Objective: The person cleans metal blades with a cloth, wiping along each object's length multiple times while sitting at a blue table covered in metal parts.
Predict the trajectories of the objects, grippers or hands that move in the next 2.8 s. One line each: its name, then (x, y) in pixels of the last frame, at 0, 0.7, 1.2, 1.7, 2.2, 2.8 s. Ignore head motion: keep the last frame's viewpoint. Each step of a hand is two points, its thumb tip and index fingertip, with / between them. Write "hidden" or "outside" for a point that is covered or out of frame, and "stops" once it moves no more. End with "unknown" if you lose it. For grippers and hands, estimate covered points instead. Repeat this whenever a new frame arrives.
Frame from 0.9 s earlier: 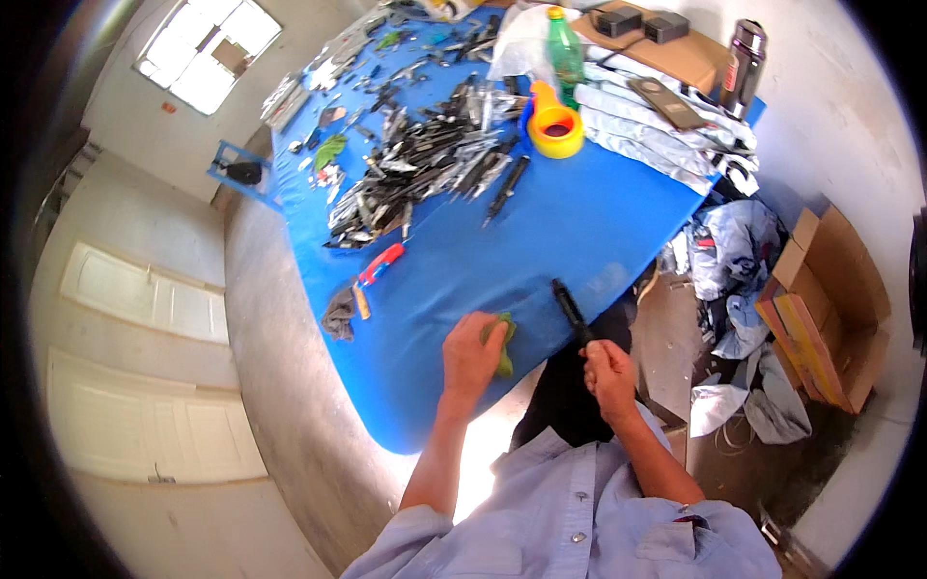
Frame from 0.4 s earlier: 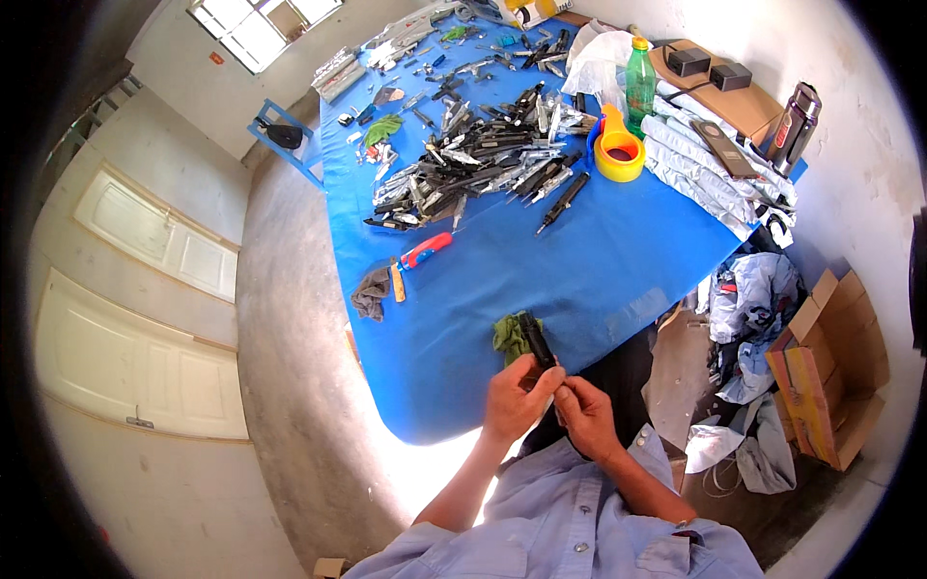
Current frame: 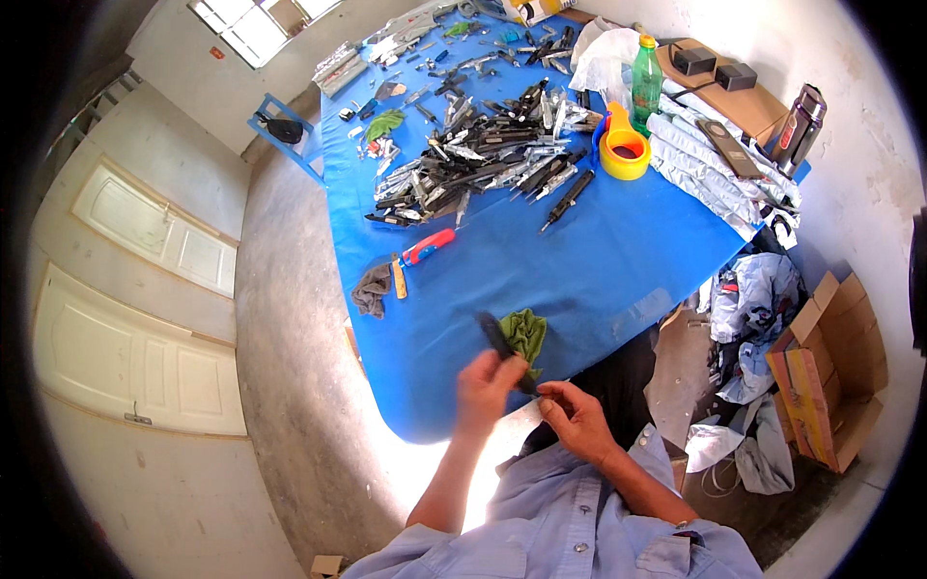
left hand: (514, 360)/(519, 363) (430, 468)/(427, 488) (368, 403)/(352, 406) (339, 280)/(327, 278) (568, 66)/(560, 82) (276, 369)/(280, 379)
right hand: (545, 402)/(541, 393) (581, 391)/(576, 387) (581, 389)/(575, 387) (577, 389)/(572, 388) stops

